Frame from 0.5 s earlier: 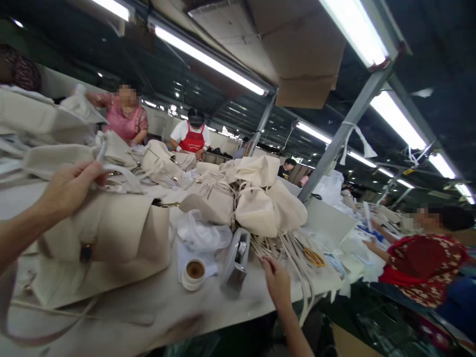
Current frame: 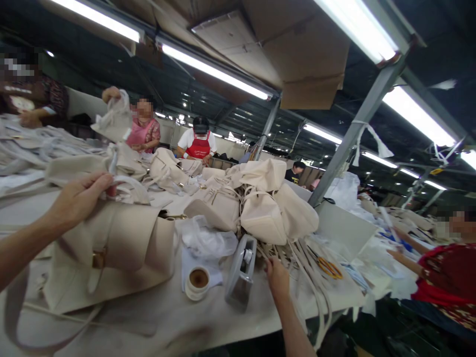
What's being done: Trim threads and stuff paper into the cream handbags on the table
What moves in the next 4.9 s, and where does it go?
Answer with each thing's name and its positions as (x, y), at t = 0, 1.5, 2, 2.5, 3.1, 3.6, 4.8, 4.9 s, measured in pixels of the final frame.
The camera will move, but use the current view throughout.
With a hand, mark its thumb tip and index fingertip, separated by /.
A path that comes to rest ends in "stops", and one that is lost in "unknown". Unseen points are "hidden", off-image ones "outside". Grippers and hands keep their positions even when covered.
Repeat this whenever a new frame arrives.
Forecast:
cream handbag with buckle tab: (112, 248) (109, 257) (77, 277) (85, 268) (113, 264) (105, 266) (104, 259) (105, 259)
left hand: (112, 178)/(112, 192) (103, 181)/(110, 194) (79, 181)/(92, 199) (109, 194)/(111, 202) (99, 233)/(104, 235) (96, 242)/(95, 240) (91, 246)/(103, 234) (90, 251)/(100, 236)

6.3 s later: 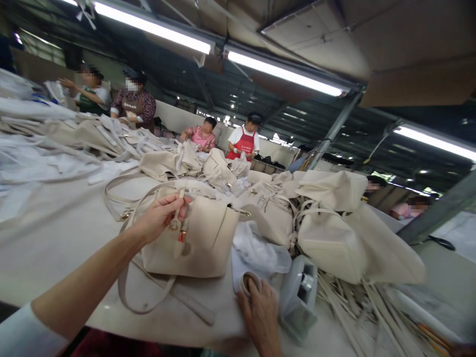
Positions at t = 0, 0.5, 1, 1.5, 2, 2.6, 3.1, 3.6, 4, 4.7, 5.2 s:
cream handbag with buckle tab: (190, 236) (193, 233) (194, 233) (194, 230) (192, 228) (192, 231) (193, 232) (181, 240) (180, 239) (186, 241) (188, 240)
white tissue paper sheet: (249, 273) (249, 273) (249, 273) (249, 273) (251, 279) (252, 280) (264, 262) (194, 259) (178, 260) (162, 242) (160, 238)
left hand: (188, 201)/(191, 202) (189, 208)/(188, 204) (190, 211)/(187, 207) (186, 208)/(188, 210) (188, 208)/(191, 209) (189, 208)/(193, 210) (191, 209)/(194, 211) (181, 208)/(180, 212) (176, 205)/(177, 208) (178, 210)/(175, 212) (170, 209)/(170, 211)
right hand: (242, 291)/(245, 281) (256, 295)/(254, 303) (309, 339)/(293, 338) (265, 298)/(257, 285) (263, 298)/(257, 300) (269, 277)/(268, 280) (292, 256)/(292, 252) (198, 289)/(198, 268) (197, 260)/(197, 259) (191, 210)/(195, 208) (201, 206)/(207, 205)

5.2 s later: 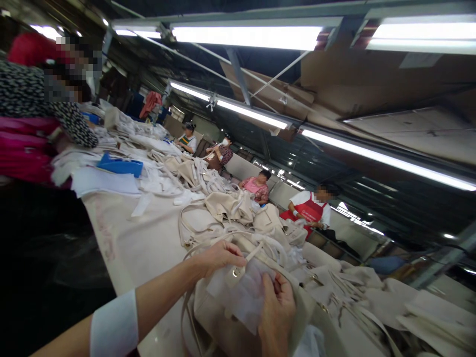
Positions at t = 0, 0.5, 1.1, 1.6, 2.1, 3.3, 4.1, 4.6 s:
cream handbag with buckle tab: (251, 307) (251, 304) (250, 302) (250, 308) (248, 305) (247, 311) (252, 314) (255, 317)
white tissue paper sheet: (240, 294) (239, 292) (238, 294) (242, 299) (248, 305) (254, 317) (266, 319) (273, 315)
left hand: (249, 265)/(244, 265) (248, 266)/(242, 267) (247, 270)/(243, 270) (250, 277)/(244, 274) (249, 280)/(244, 277) (253, 288)/(248, 290) (269, 293)/(263, 297) (277, 295)/(269, 305)
right hand: (268, 272)/(270, 272) (264, 273)/(271, 269) (255, 270)/(255, 255) (258, 272)/(258, 266) (257, 266)/(258, 256) (253, 265)/(254, 255) (258, 265)/(255, 254) (265, 316)/(265, 317)

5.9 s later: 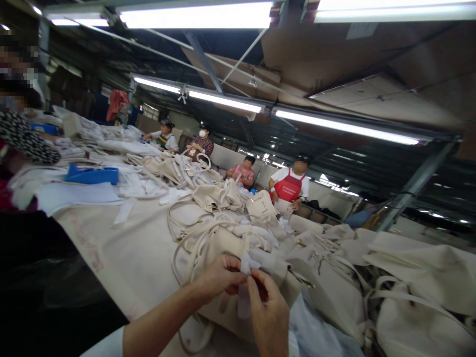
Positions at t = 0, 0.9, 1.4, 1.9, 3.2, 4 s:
white tissue paper sheet: (248, 283) (260, 282) (271, 283) (265, 282) (240, 276) (239, 274)
left hand: (254, 281)/(251, 281) (264, 287)/(266, 283) (268, 270)/(267, 264) (264, 266)/(262, 264) (242, 250)/(237, 261) (244, 260)/(244, 262)
right hand: (252, 278)/(249, 272) (262, 285)/(273, 255) (279, 319)/(304, 312) (259, 292)/(255, 287) (242, 250)/(240, 257) (249, 243)/(244, 255)

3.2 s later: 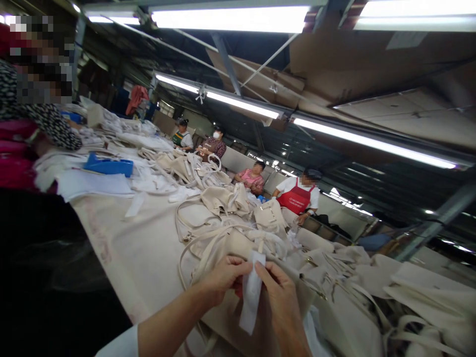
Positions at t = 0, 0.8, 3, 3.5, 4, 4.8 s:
cream handbag with buckle tab: (249, 297) (254, 299) hidden hidden (255, 297) (256, 286)
white tissue paper sheet: (252, 293) (251, 290) hidden hidden (239, 279) (246, 271)
left hand: (257, 264)/(249, 275) (258, 276)/(258, 279) unknown
right hand: (256, 264)/(251, 271) (263, 258)/(256, 269) unknown

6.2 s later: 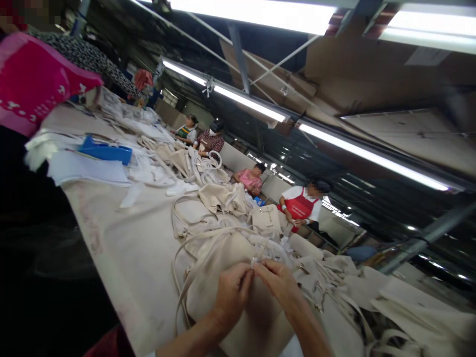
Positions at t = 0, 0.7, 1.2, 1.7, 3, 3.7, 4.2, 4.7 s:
cream handbag with buckle tab: (242, 299) (242, 301) (242, 299) (244, 298) (251, 301) (249, 302) (248, 298) (249, 303)
white tissue paper sheet: (253, 264) (242, 289) (241, 296) (241, 290) (238, 297) (237, 298) (229, 298) (254, 312)
left hand: (252, 271)/(258, 278) (252, 269)/(247, 271) (255, 273)/(243, 268) (253, 271)/(242, 269) (255, 275)/(251, 275) (255, 276)/(251, 278) (249, 276)/(247, 282) (231, 265)/(236, 281)
right hand: (253, 263)/(261, 279) (253, 269)/(252, 271) (253, 264)/(253, 256) unknown

